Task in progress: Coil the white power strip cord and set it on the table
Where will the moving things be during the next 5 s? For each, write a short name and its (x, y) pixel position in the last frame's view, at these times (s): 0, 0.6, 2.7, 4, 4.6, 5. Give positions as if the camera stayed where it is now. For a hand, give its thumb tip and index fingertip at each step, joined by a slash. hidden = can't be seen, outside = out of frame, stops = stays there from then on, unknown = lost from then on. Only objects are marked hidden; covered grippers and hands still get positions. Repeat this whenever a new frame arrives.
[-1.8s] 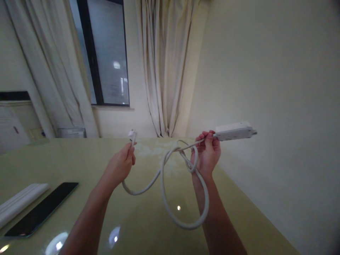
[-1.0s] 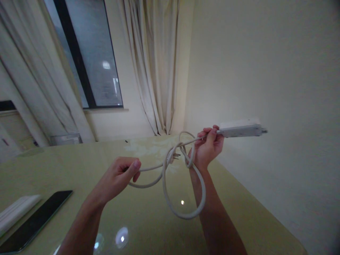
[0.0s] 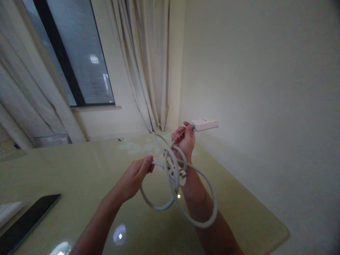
white power strip with cord: (205, 125) (204, 123) (154, 120) (139, 143) (134, 157) (132, 157)
left hand: (154, 157)/(151, 173) (162, 164)/(160, 163) (119, 155)/(116, 148) (131, 153)/(133, 148) (129, 151)/(128, 146) (135, 149)/(133, 142)
right hand: (191, 120)/(185, 124) (186, 126)/(181, 125) (150, 133)/(147, 137) (144, 145)/(144, 146) (142, 162)/(145, 159) (140, 162)/(143, 161)

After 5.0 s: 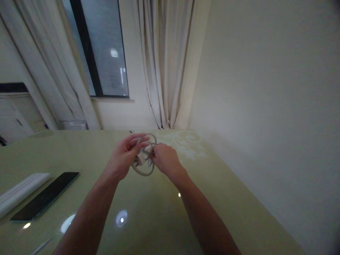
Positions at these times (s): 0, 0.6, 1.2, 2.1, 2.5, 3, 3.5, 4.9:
white power strip with cord: (143, 150) (139, 151) (141, 151) (127, 151) (126, 160) (112, 164) (118, 155) (87, 175)
left hand: (148, 142)/(146, 136) (140, 138)/(139, 132) (139, 146)/(140, 151) (131, 138)/(135, 134) (136, 147)/(134, 143) (122, 150)/(120, 153) (119, 155)/(120, 156) (163, 184)/(159, 193)
right hand: (150, 156)/(152, 155) (141, 149)/(140, 149) (144, 146)/(146, 148) (152, 141)/(145, 144) (148, 147)/(148, 149) (161, 148)/(163, 149) (152, 154)/(153, 152) (169, 166)/(166, 170)

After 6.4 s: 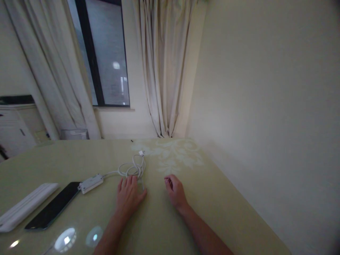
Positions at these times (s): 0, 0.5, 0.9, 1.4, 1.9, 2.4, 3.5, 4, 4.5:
white power strip with cord: (91, 183) (102, 185) (120, 183) (121, 183) (127, 178) (138, 173) (137, 185) (132, 187) (116, 185)
left hand: (143, 187)/(137, 179) (148, 187)/(150, 184) (157, 195)/(166, 194) (150, 190)/(155, 190) (159, 174)/(156, 161) (166, 173)/(159, 158) (143, 149)/(138, 142) (155, 161)/(153, 155) (145, 145)/(146, 148)
right hand: (166, 180)/(164, 181) (169, 174)/(167, 177) (172, 172)/(168, 180) (168, 174)/(169, 177) (169, 159)/(168, 161) (178, 143)/(178, 145) (173, 145)/(177, 141) (174, 147)/(177, 144) (160, 155)/(164, 155)

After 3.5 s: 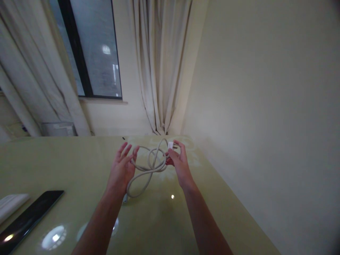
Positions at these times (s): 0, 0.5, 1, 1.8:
white power strip with cord: (126, 196) (120, 199) (101, 197) (99, 199)
left hand: (134, 152)/(128, 144) (149, 166)/(146, 158) (136, 150)/(138, 151) (152, 168)/(155, 167)
right hand: (169, 149)/(174, 142) (170, 150)/(174, 146) (154, 159)/(159, 157) (161, 156)/(163, 152)

